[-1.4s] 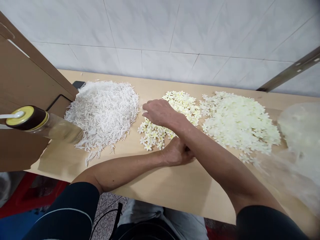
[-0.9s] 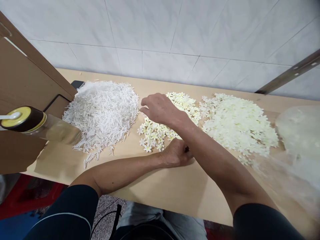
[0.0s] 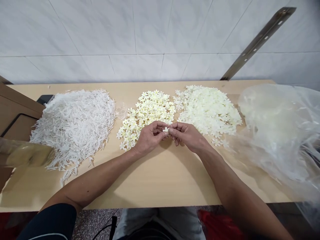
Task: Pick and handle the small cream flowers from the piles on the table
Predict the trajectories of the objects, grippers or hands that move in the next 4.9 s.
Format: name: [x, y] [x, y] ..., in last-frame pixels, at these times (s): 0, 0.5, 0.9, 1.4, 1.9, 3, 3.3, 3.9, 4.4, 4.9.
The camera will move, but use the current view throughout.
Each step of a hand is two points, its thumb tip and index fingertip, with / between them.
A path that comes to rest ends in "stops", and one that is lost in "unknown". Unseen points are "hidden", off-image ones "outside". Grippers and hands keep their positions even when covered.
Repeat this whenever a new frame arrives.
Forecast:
small cream flower: [166, 130] [168, 133] [167, 137] [168, 128] [167, 127] hidden hidden hidden hidden hidden
left hand: [169, 132]/[168, 127] [169, 128]/[166, 131] [168, 131]/[166, 133] [165, 127]/[163, 131] [164, 125]/[163, 129] [169, 127]/[168, 131] [168, 127]/[166, 131] [167, 128]/[163, 132] [165, 126]/[163, 132] [163, 125]/[163, 131]
right hand: [168, 129]/[169, 132] [168, 133]/[168, 135] [167, 136]/[170, 139] [171, 129]/[170, 129] [172, 126]/[175, 134] [171, 125]/[172, 134] [168, 131]/[170, 136] [169, 127]/[172, 131] [170, 128]/[176, 136] [167, 131]/[168, 134]

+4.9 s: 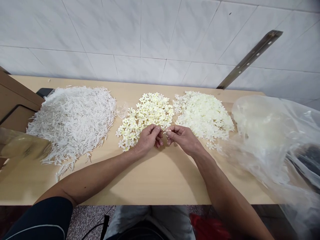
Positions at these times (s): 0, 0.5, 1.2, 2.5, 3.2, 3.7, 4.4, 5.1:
left hand: [163, 126]/[162, 132] [163, 126]/[162, 133] [165, 128]/[164, 134] [166, 128]/[165, 134] stops
right hand: [166, 132]/[167, 135] [169, 125]/[171, 135] [169, 126]/[170, 137] [167, 131]/[164, 133] stops

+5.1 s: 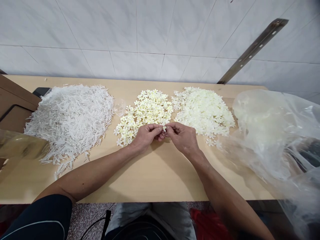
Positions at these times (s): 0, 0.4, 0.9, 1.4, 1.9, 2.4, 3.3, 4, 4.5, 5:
small cream flower: [164, 125] [163, 126] [164, 135] [164, 130] [164, 125] [164, 135] stops
left hand: [166, 127]/[166, 129] [163, 128]/[162, 128] [160, 137]/[163, 138] [164, 119]/[164, 129] [165, 125]/[162, 122] [162, 124]/[161, 122] [163, 126]/[162, 125] [167, 127]/[164, 132] [162, 121]/[158, 127] [164, 127]/[161, 131]
right hand: [167, 128]/[164, 127] [173, 122]/[172, 123] [173, 123]/[171, 123] [170, 128]/[164, 126] [165, 126]/[162, 127] [166, 130]/[167, 132] [171, 122]/[175, 131] [165, 129]/[170, 138] [168, 127]/[172, 134] [172, 123]/[175, 128]

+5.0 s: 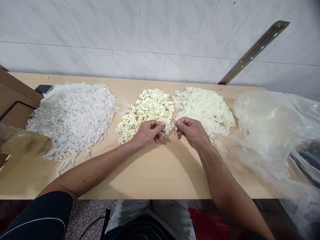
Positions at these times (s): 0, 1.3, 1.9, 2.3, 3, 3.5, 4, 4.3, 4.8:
small cream flower: [166, 133] [166, 133] [166, 133] [166, 133] [166, 133] [166, 133] [164, 130] [165, 127] [168, 125]
left hand: [166, 125]/[163, 129] [168, 122]/[168, 126] [164, 119]/[160, 124] [164, 120]/[160, 125] [169, 125]/[166, 129] [161, 119]/[160, 121] [165, 126]/[165, 127] [165, 124]/[164, 126] [168, 124]/[165, 129]
right hand: [174, 122]/[177, 127] [171, 124]/[173, 132] [170, 131]/[170, 134] [176, 122]/[178, 132] [170, 127]/[168, 128] [179, 123]/[177, 122] [167, 133]/[167, 133] [164, 130]/[168, 129] [166, 129]/[169, 121]

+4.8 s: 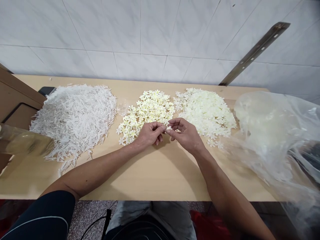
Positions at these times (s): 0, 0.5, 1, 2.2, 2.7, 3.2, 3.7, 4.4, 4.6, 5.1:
small cream flower: hidden hidden hidden hidden [179, 127] [180, 125] [175, 125] [175, 121] [173, 123] [175, 126]
left hand: [168, 125]/[165, 131] [164, 127]/[164, 129] [164, 123]/[162, 128] [169, 128]/[168, 129] [170, 130]/[168, 130] [175, 125]/[176, 123] [174, 123]/[175, 122] [176, 122]/[172, 122] stops
right hand: [166, 130]/[169, 123] [164, 130]/[167, 135] [169, 125]/[173, 132] [167, 129]/[173, 138] [179, 121]/[182, 129] [182, 123]/[183, 129] [178, 122]/[179, 129] [174, 123]/[175, 127] stops

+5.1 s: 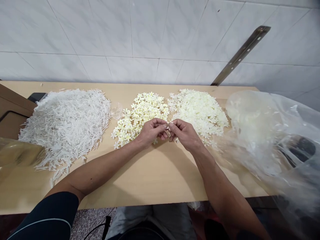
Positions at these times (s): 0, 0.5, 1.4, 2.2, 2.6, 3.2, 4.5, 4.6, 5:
left hand: [171, 124]/[166, 124] [169, 126]/[166, 125] [167, 124]/[164, 123] [171, 123]/[169, 128] [170, 124]/[166, 123] [171, 126]/[168, 124] [173, 128]/[172, 132] [174, 129]/[171, 131] [169, 124]/[167, 126]
right hand: [168, 125]/[170, 130] [167, 125]/[167, 128] [170, 123]/[171, 125] [167, 126]/[173, 137] [174, 126]/[182, 135] [174, 135]/[181, 140] [171, 126]/[174, 123] [169, 125]/[173, 123] [170, 125]/[169, 127]

